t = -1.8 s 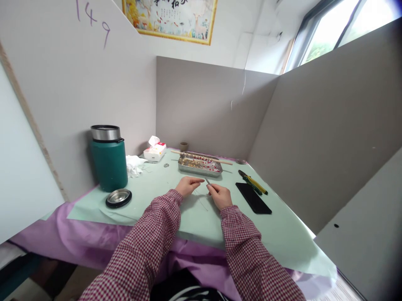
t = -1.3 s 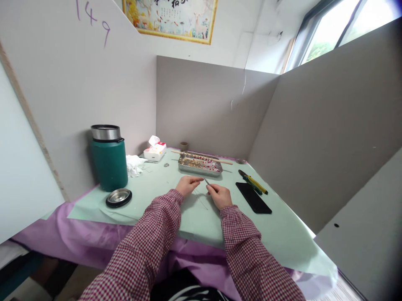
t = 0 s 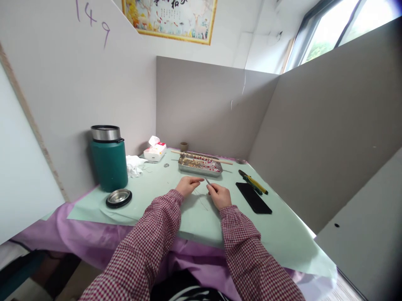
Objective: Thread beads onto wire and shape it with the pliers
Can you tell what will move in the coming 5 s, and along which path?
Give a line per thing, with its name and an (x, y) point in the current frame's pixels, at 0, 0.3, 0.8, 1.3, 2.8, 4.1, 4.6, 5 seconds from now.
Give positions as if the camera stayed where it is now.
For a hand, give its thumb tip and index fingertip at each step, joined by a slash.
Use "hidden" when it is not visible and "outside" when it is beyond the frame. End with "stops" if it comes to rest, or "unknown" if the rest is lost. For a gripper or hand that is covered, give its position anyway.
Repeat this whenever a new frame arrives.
black-handled pliers: (211, 186) (211, 187) (212, 187) (214, 185) (214, 184) (226, 196) stops
right hand: (209, 185)/(207, 190) (209, 184)/(206, 189) (210, 184)/(206, 188) (211, 185)/(210, 189) (213, 183)/(209, 187) (203, 181)/(201, 182) (203, 181)/(203, 183) (204, 180)/(204, 182)

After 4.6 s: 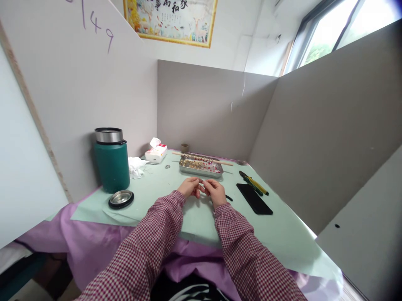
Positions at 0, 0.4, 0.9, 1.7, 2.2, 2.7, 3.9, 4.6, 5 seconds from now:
left hand: (201, 180)/(204, 183) (203, 183)/(203, 184) (205, 183)/(202, 186) (206, 186)/(202, 189) (202, 180)/(201, 183) (201, 178)/(200, 180) (197, 176)/(198, 176) (191, 171)/(192, 171) (189, 171)/(191, 169)

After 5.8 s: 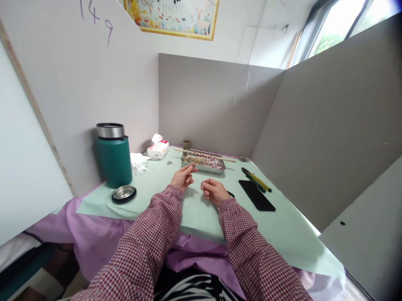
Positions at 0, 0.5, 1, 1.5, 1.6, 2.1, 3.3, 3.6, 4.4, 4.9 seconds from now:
black-handled pliers: (230, 193) (230, 193) (230, 193) (230, 193) (230, 193) (230, 193) (230, 193) (230, 193) (230, 193) (217, 189)
thin wire with bead: (199, 176) (203, 178) (204, 178) (204, 178) (205, 178) (204, 179) (206, 180) (206, 181) (205, 178) (204, 177)
left hand: (193, 167)/(195, 166) (201, 174)/(202, 173) (204, 177)/(203, 177) (205, 179)/(205, 179) (206, 179)/(207, 182) (205, 179)/(206, 181) (207, 185)/(205, 184) (207, 182)/(205, 184) (203, 176)/(205, 179) (203, 175)/(205, 178)
right hand: (204, 183)/(204, 184) (205, 181)/(206, 182) (206, 181)/(206, 182) (205, 181)/(206, 182) (206, 180)/(206, 181) (207, 180)/(205, 180) (207, 179)/(206, 179) (207, 179)/(206, 180) (214, 179)/(214, 180) (216, 189)/(216, 188)

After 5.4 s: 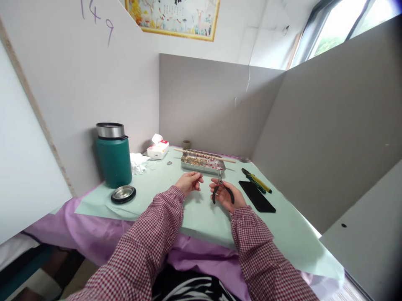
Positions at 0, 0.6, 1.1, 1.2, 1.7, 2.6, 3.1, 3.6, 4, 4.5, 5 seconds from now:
black-handled pliers: (222, 188) (211, 185) (212, 187) (212, 187) (211, 188) (214, 185) (211, 186) stops
right hand: (224, 181)/(213, 180) (212, 187)/(206, 185) (212, 188)/(207, 185) (211, 189)/(206, 186) (211, 190)/(207, 188) (214, 187)/(211, 185) (211, 189)/(208, 187) (211, 189)/(207, 187) (211, 188)/(207, 187) (210, 187)/(206, 187) (209, 187)/(204, 189)

